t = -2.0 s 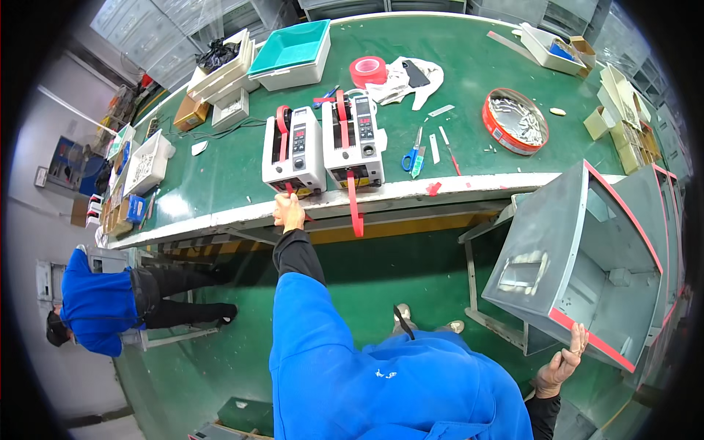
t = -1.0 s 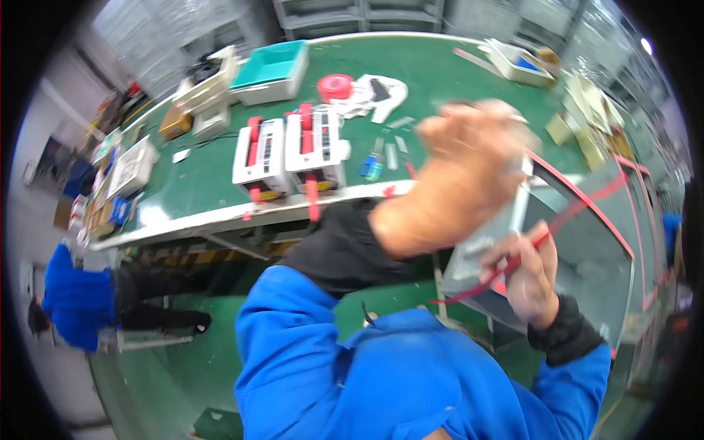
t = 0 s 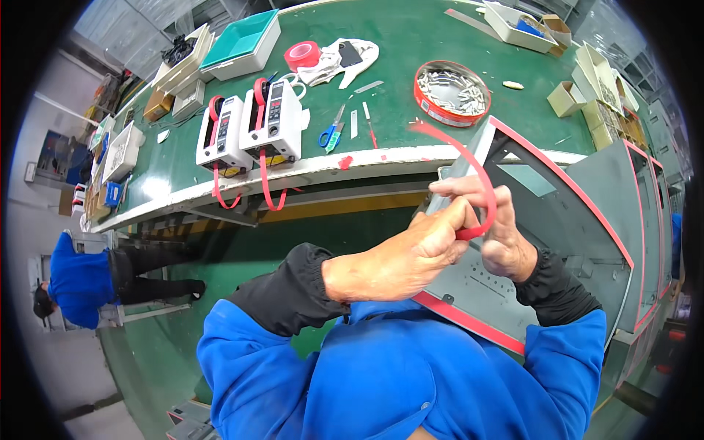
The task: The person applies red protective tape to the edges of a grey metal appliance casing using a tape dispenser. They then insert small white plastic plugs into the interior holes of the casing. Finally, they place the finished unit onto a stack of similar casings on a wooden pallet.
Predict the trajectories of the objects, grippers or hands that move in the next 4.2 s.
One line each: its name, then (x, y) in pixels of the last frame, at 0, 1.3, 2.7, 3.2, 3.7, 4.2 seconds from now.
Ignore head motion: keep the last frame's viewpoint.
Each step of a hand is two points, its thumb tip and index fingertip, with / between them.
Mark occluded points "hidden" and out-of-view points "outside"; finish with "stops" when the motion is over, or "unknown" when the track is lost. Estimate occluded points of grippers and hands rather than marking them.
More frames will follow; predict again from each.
grey metal casing: (528, 236) (518, 239) stops
red tape strip: (479, 170) (474, 201) (468, 217) (462, 213) (462, 212) (459, 202)
left hand: (468, 246)/(466, 242) (411, 316)/(415, 281) (422, 303)/(416, 278) (419, 307)/(414, 278) (420, 306)/(415, 278) (421, 300)/(414, 279)
right hand: (487, 247)/(466, 195) (444, 266)/(443, 256) (467, 228)/(478, 218) (466, 215)/(477, 213) (465, 214)/(476, 214) (492, 168)/(510, 147)

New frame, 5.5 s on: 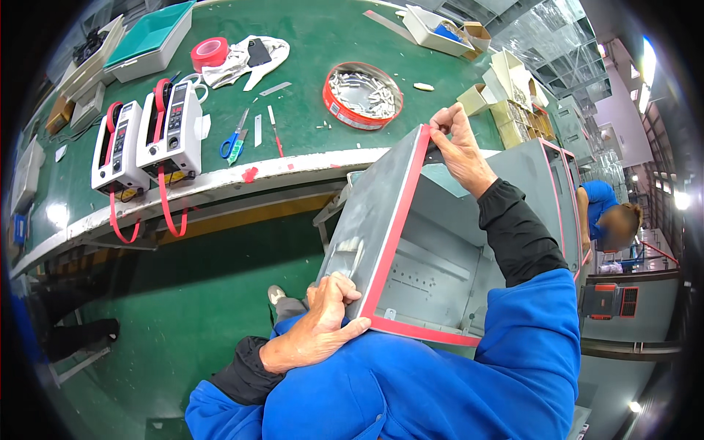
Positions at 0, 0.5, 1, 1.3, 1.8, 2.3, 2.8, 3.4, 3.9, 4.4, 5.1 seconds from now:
grey metal casing: (435, 242) (430, 243) (426, 242) (436, 242) (429, 238) (426, 232) (448, 251) stops
red tape strip: (400, 218) (400, 221) (397, 223) (398, 225) (391, 233) (396, 215) stops
red tape strip: (117, 228) (117, 228) (117, 228) (117, 228) (117, 228) (117, 228) (129, 212) (413, 356) (446, 421) (515, 388) (552, 327)
left hand: (365, 324)/(355, 297) (363, 323)/(356, 296) (363, 321)/(353, 296) (366, 314)/(354, 289) (363, 315)/(354, 286) (296, 293)/(286, 265) (133, 223)/(129, 225) (394, 403)/(408, 385) (471, 397)/(479, 384) (513, 376)/(532, 370) (536, 344)/(533, 340)
right hand: (434, 131)/(439, 125) (433, 129)/(437, 127) (432, 131)/(435, 127) (436, 175)/(435, 156) (421, 195)/(412, 167) (412, 345)/(385, 327) (329, 369)/(325, 349) (372, 383)/(373, 374) (466, 386)/(472, 386) (500, 371)/(515, 374) (519, 354)/(528, 347)

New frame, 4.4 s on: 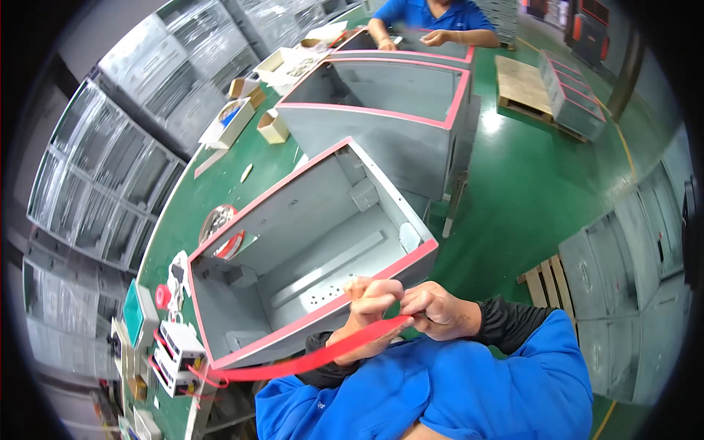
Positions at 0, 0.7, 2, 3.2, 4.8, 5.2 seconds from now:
red tape strip: (308, 361) (376, 219) (358, 170) (392, 277) (380, 175) (381, 178)
left hand: (415, 314)/(393, 299) (425, 240)/(415, 242) (418, 255)/(414, 232) (419, 247)/(414, 235) (351, 151)/(346, 150) (335, 136)/(322, 128)
right hand: (407, 316)/(405, 313) (462, 252)/(456, 237) (460, 237)/(455, 228) (464, 243)/(457, 230) (447, 256)/(454, 255) (448, 255)/(454, 254)

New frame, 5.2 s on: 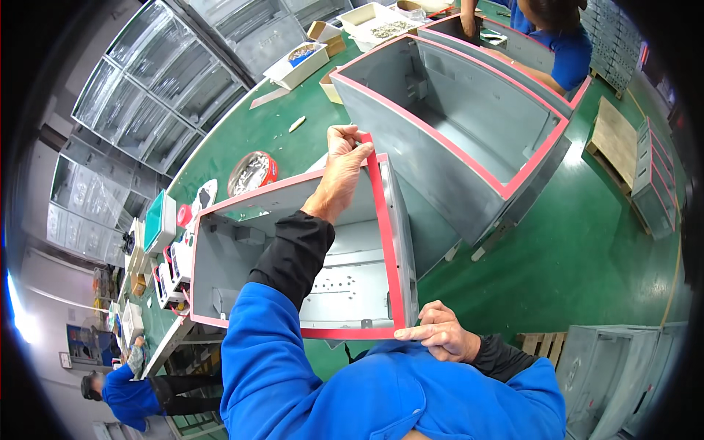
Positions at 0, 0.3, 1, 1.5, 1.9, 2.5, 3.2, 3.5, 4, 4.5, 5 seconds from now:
grey metal casing: (308, 251) (308, 251) (308, 251) (308, 251) (308, 251) (308, 251) (302, 258) (304, 266) (305, 263) (299, 259) (316, 255)
red tape strip: (194, 266) (194, 266) (194, 266) (194, 266) (194, 266) (194, 266) (192, 269) (194, 270) (214, 256) (208, 274) (198, 221)
red tape strip: (387, 234) (389, 243) (393, 243) (393, 245) (393, 245) (394, 248) (392, 255) (388, 255) (259, 288) (342, 252) (400, 242)
left hand: (370, 144)/(358, 129) (373, 150)/(365, 136) (379, 155)/(379, 142) (380, 155)/(381, 145) (371, 150)/(375, 138) (355, 197)/(382, 166) (369, 360)/(383, 348) (343, 358)/(335, 349) (200, 311)/(180, 301) (221, 208)/(208, 190) (296, 171)/(290, 150)
right hand: (426, 334)/(426, 342) (425, 334)/(428, 343) (425, 336)/(432, 344) (425, 338)/(430, 342) (427, 337)/(430, 343) (431, 339)/(431, 346) (406, 200)/(394, 187) (413, 238)/(403, 226) (444, 390)/(454, 353) (397, 336)/(424, 308) (394, 341)/(416, 321)

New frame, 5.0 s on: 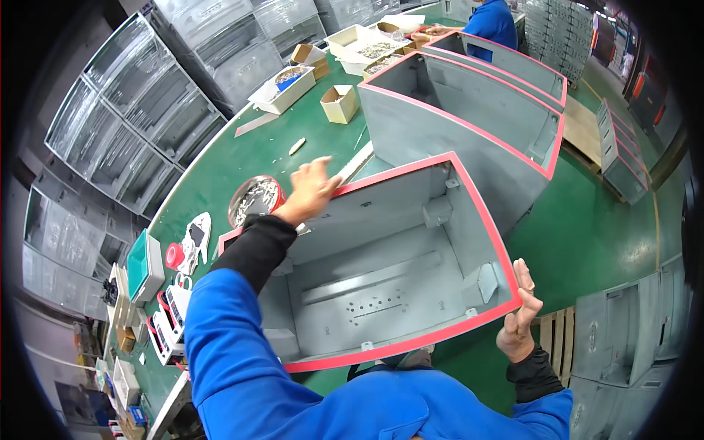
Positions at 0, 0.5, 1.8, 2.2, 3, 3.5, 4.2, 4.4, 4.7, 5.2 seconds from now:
grey metal casing: (368, 269) (387, 274) (305, 301) (307, 299) (307, 299) (307, 299) (307, 299) (307, 299) (307, 299) (313, 283)
red tape strip: (221, 247) (254, 278) (222, 315) (230, 310) (230, 310) (230, 310) (230, 310) (230, 310) (230, 310) (254, 300)
red tape strip: (489, 225) (487, 238) (302, 319) (360, 304) (360, 304) (360, 304) (360, 304) (360, 304) (360, 304) (325, 308)
long red tape strip: hidden hidden (207, 354) (207, 354) (197, 364) (195, 370) (191, 371) (191, 371) (190, 372) (195, 366)
left hand: (340, 180)/(326, 159) (467, 150)/(449, 125) (255, 340)/(255, 333) (199, 364)/(200, 369) (214, 368)/(205, 366) (213, 372)/(204, 371) (208, 376)/(201, 375) (208, 375)/(201, 373) (208, 374)/(201, 373) (215, 374)/(213, 376)
right hand: (510, 315)/(520, 291) (512, 322)/(519, 296) (274, 396)/(268, 393) (293, 371)/(289, 357) (303, 375)/(298, 362) (303, 374)/(299, 360) (303, 373)/(298, 359) (303, 372)/(299, 358) (304, 372)/(300, 359) (278, 378)/(280, 367)

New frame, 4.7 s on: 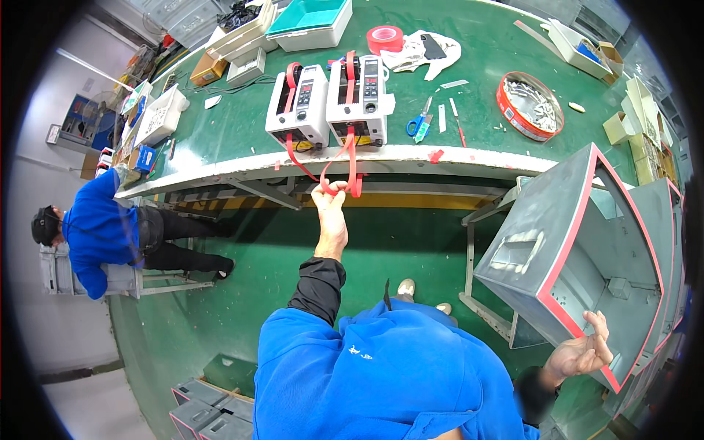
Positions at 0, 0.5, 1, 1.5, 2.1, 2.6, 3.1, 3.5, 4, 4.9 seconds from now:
grey metal casing: (572, 262) (590, 260) (592, 283) (595, 282) (582, 272) (577, 275) (604, 277) stops
red tape strip: (576, 223) (565, 222) (526, 197) (508, 164) (504, 161) (502, 146) (622, 170) (634, 162) (636, 178) (636, 178)
red tape strip: (646, 344) (651, 335) (649, 346) (648, 349) (641, 345) (643, 360) (623, 386) (605, 394) (603, 404) (603, 404)
long red tape strip: (326, 173) (331, 168) (355, 170) (355, 170) (355, 170) (355, 170) (355, 170) (355, 170) hidden hidden
left hand: (342, 193)/(330, 182) (337, 194)/(329, 193) (482, 224)/(479, 208) (522, 226)/(510, 203) (517, 212)/(506, 202) (513, 191)/(508, 190) (594, 140)/(591, 142) (539, 162)/(534, 149) (503, 118)/(511, 118) (513, 127)/(517, 122)
right hand: (593, 349)/(600, 336) (585, 342)/(595, 335) (598, 413)/(601, 412) (608, 378)/(603, 369) (606, 371)/(602, 362) (589, 377)/(598, 379) (570, 401)/(573, 394) (577, 395)/(582, 384) (546, 426)/(546, 420) outside

